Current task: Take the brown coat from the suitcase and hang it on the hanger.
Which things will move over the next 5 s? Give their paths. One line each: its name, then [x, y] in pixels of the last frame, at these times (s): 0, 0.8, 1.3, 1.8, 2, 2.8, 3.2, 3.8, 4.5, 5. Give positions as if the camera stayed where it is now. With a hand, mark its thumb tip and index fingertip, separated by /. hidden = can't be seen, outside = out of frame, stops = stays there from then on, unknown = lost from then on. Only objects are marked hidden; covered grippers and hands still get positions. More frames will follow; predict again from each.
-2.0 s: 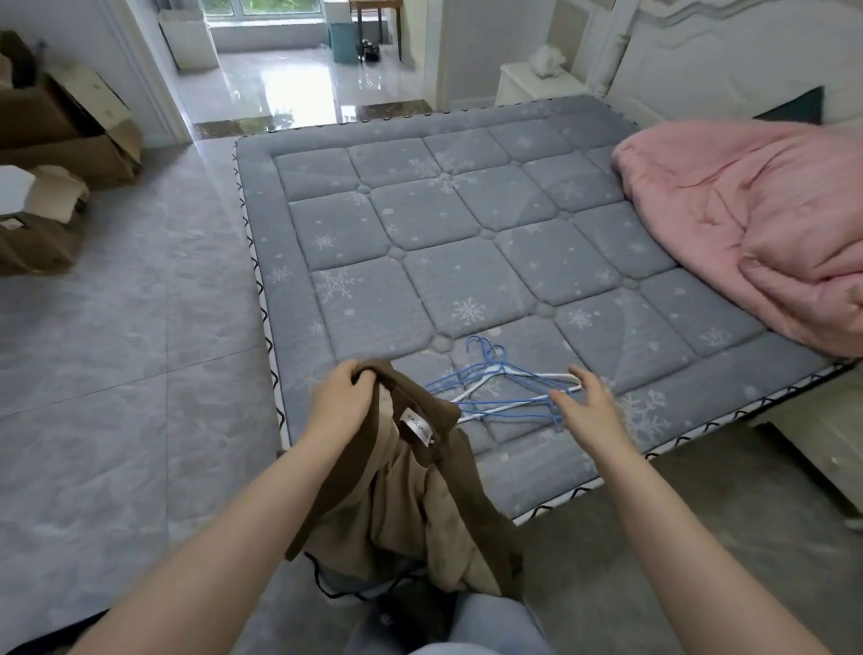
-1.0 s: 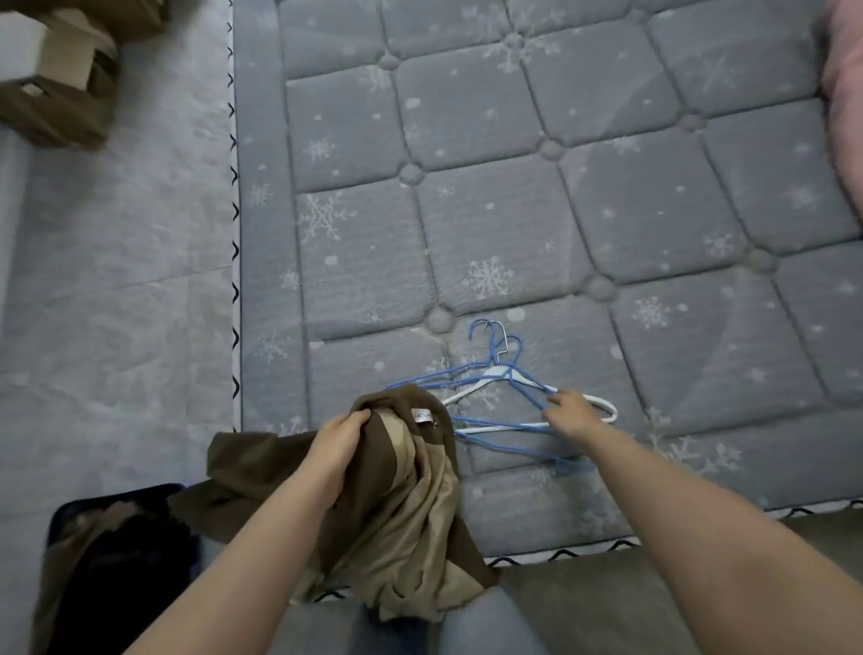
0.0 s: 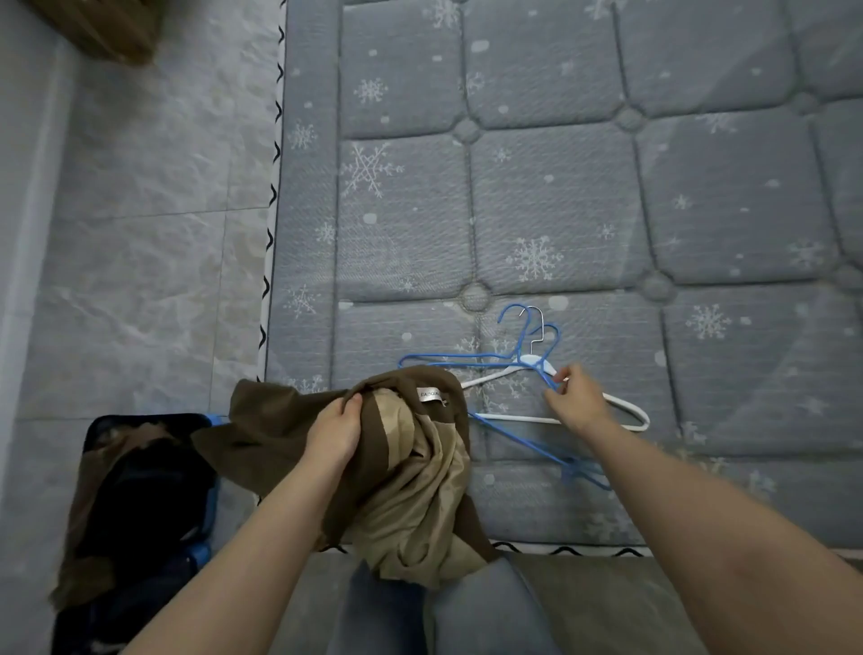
brown coat: [384, 475] [236, 564] [122, 514] outside outside outside hidden hidden outside hidden
blue hanger: [512, 385] [322, 420] [178, 484] outside outside hidden hidden hidden hidden hidden
left hand: [352, 391]/[355, 400] [85, 387]/[62, 378] outside unknown
right hand: [545, 392]/[552, 386] [334, 448]/[311, 435] [193, 536]/[141, 552] unknown

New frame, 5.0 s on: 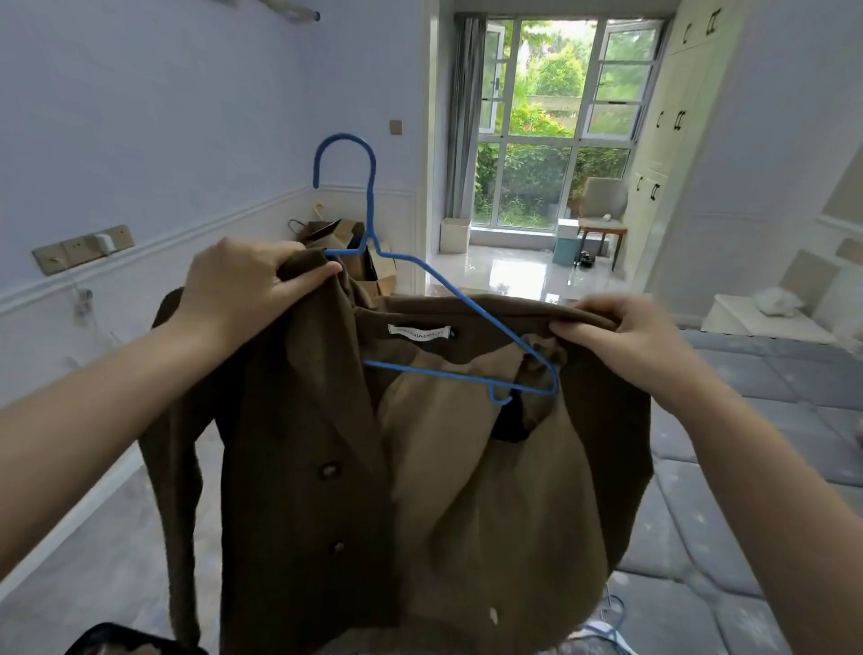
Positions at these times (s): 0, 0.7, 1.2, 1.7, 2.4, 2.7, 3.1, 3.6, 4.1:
brown coat: [405, 473] [401, 454] [428, 449] [420, 425] [359, 417] [363, 415] [457, 470] outside hidden
blue hanger: [391, 304] [430, 315] [420, 296] [445, 291] [401, 277] [379, 287] [413, 344] outside hidden
left hand: [333, 260]/[310, 268] [386, 291]/[363, 291] [390, 311]/[375, 305] [336, 289]/[331, 266] [288, 253]/[261, 272] [275, 278]/[246, 291] [302, 355]/[262, 375] unknown
right hand: [548, 324]/[546, 326] [517, 320]/[503, 318] [505, 331]/[517, 297] [560, 292]/[555, 306] [524, 316]/[502, 304] [499, 312]/[486, 316] [527, 331]/[510, 341] [432, 535]/[401, 558] unknown

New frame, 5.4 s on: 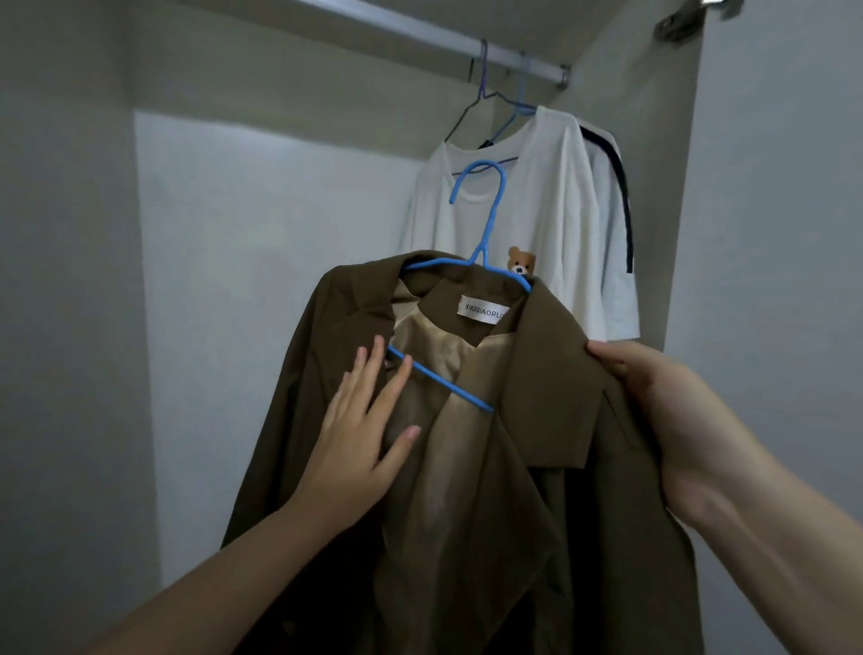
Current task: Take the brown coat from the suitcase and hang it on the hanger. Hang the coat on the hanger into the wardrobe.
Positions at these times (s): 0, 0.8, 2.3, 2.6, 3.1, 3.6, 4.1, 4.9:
brown coat: [465, 486] [448, 282] [434, 318] [434, 318] [434, 318] hidden hidden hidden
blue hanger: [461, 308] [418, 89] [417, 137] hidden hidden hidden hidden hidden
left hand: [419, 421]/[408, 355] [371, 258]/[376, 210] [433, 435]/[429, 404] [437, 544]/[439, 509] outside outside unknown
right hand: [580, 350]/[545, 368] [483, 75]/[498, 90] [461, 442]/[489, 422] [478, 543]/[488, 541] outside unknown

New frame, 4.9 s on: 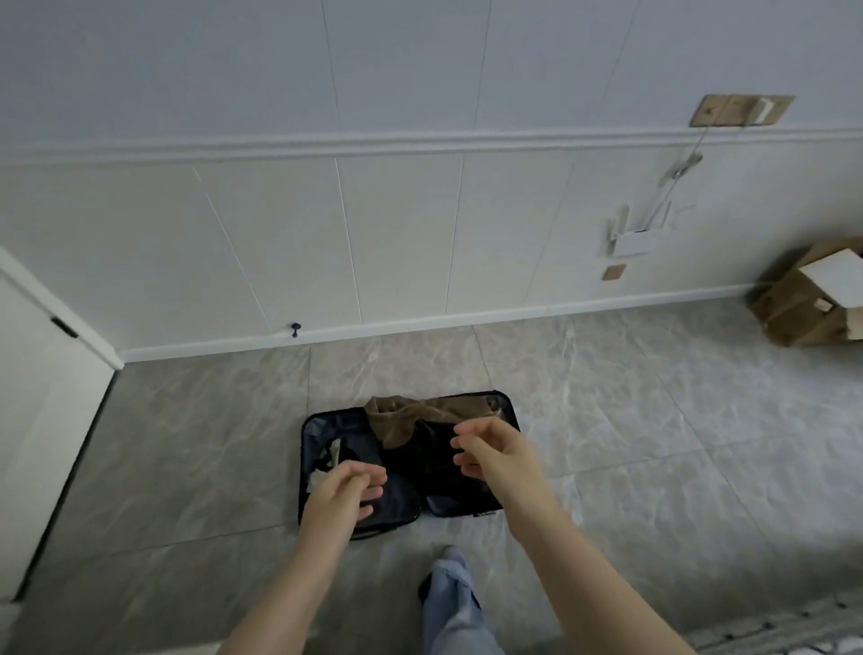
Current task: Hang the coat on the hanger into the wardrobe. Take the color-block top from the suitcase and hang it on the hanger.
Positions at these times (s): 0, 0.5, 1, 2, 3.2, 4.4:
khaki and black color-block top: [325, 467] [325, 467] [325, 467] [325, 467] [327, 472] [395, 404]
left hand: [362, 476]/[382, 479] [342, 410]/[359, 404] [309, 446]/[314, 440] [305, 515]/[309, 508] [319, 545]/[322, 539] [374, 399]/[393, 394]
right hand: [466, 436]/[456, 434] [421, 346]/[417, 342] [363, 399]/[355, 398] [337, 498]/[326, 497] [330, 497]/[331, 501] [431, 380]/[427, 382]

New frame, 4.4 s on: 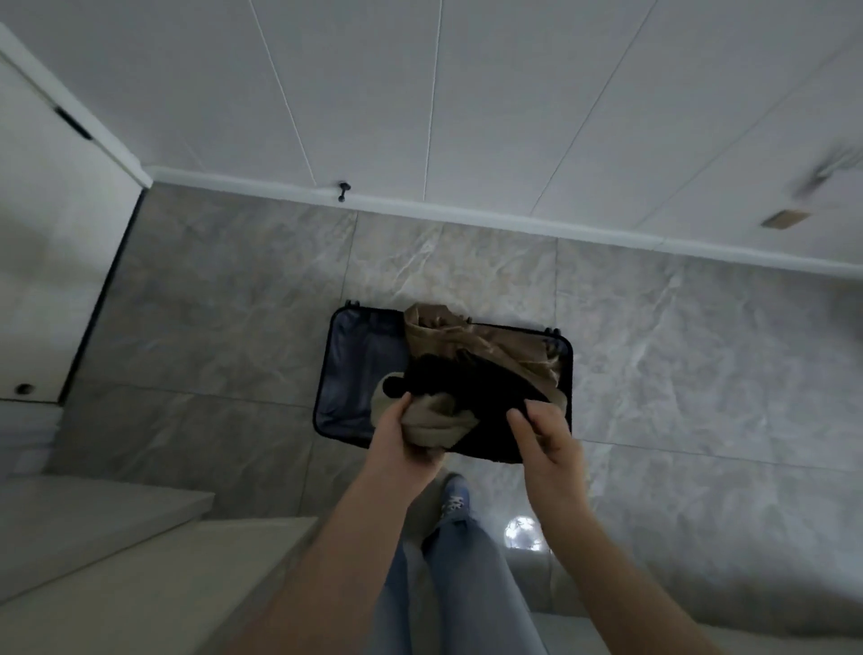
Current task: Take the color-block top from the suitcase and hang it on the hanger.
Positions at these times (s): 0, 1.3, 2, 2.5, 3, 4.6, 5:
khaki and black color-block top: [445, 408] [727, 584] outside outside outside hidden hidden
left hand: [417, 396]/[446, 399] outside outside [762, 599]/[750, 627] outside unknown
right hand: [511, 417]/[505, 424] outside unknown

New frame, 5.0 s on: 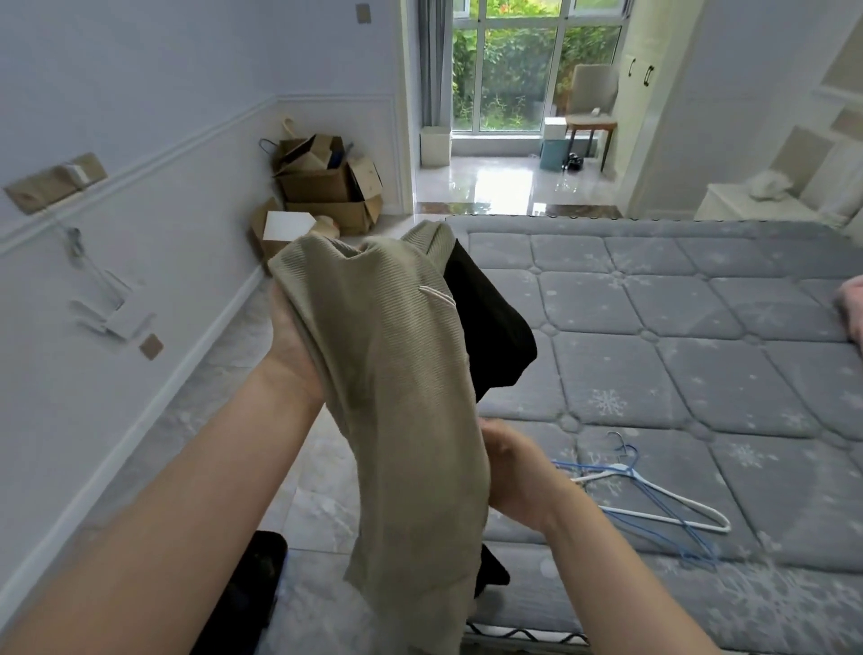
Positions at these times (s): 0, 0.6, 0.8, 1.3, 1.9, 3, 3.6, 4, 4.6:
khaki and black color-block top: hidden [422, 388] [463, 418] [473, 441] [488, 416] [506, 402] [512, 454] [467, 457] [502, 433]

